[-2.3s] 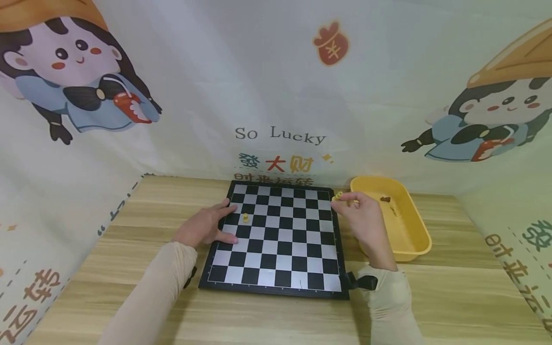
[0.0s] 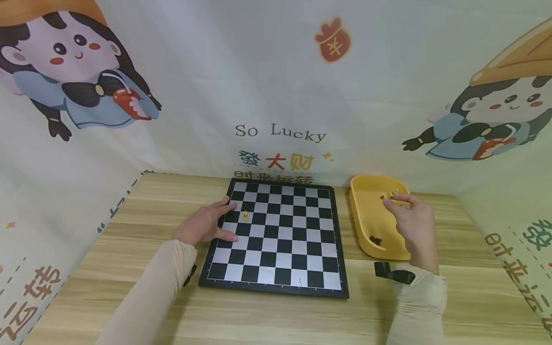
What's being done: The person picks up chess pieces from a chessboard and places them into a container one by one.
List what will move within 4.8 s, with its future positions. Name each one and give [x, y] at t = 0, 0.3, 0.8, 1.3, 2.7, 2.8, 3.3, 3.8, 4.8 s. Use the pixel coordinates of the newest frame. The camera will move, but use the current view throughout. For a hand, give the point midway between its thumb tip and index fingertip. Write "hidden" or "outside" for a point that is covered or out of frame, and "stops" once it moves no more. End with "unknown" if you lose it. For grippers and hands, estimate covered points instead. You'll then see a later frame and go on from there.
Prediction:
gold chess piece: [387, 196] [382, 210] [374, 233] hidden hidden hidden hidden hidden hidden
right hand: [372, 196] [375, 195] [372, 195] [355, 193] [286, 190] [282, 191] [263, 196] [251, 202] [242, 211]

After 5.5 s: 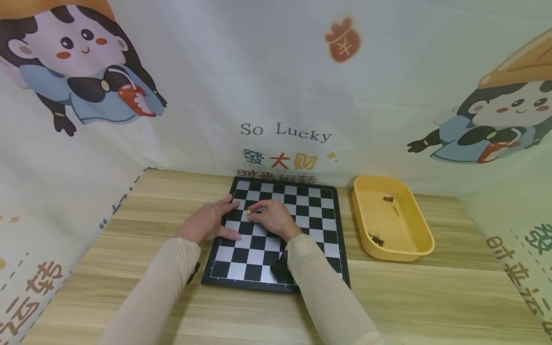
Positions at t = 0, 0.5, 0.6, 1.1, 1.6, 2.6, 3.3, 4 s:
small gold chess pawn: [248, 213] [249, 212] [249, 212] [249, 212] [252, 208] [265, 195] [285, 194] [305, 195]
right hand: [243, 210] [244, 212] [244, 212] [244, 213] [247, 207] [259, 195] [276, 194] [295, 195]

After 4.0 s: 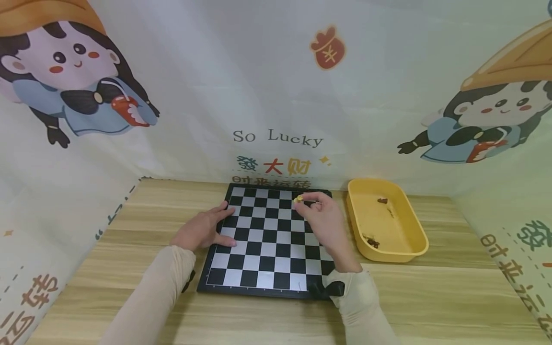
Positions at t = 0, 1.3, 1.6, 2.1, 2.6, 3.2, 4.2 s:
small gold chess pawn: [298, 199] [327, 196] [341, 195] [360, 197] [379, 201] hidden [372, 218]
right hand: [289, 199] [316, 197] [329, 196] [346, 197] [364, 201] [371, 204] [378, 204]

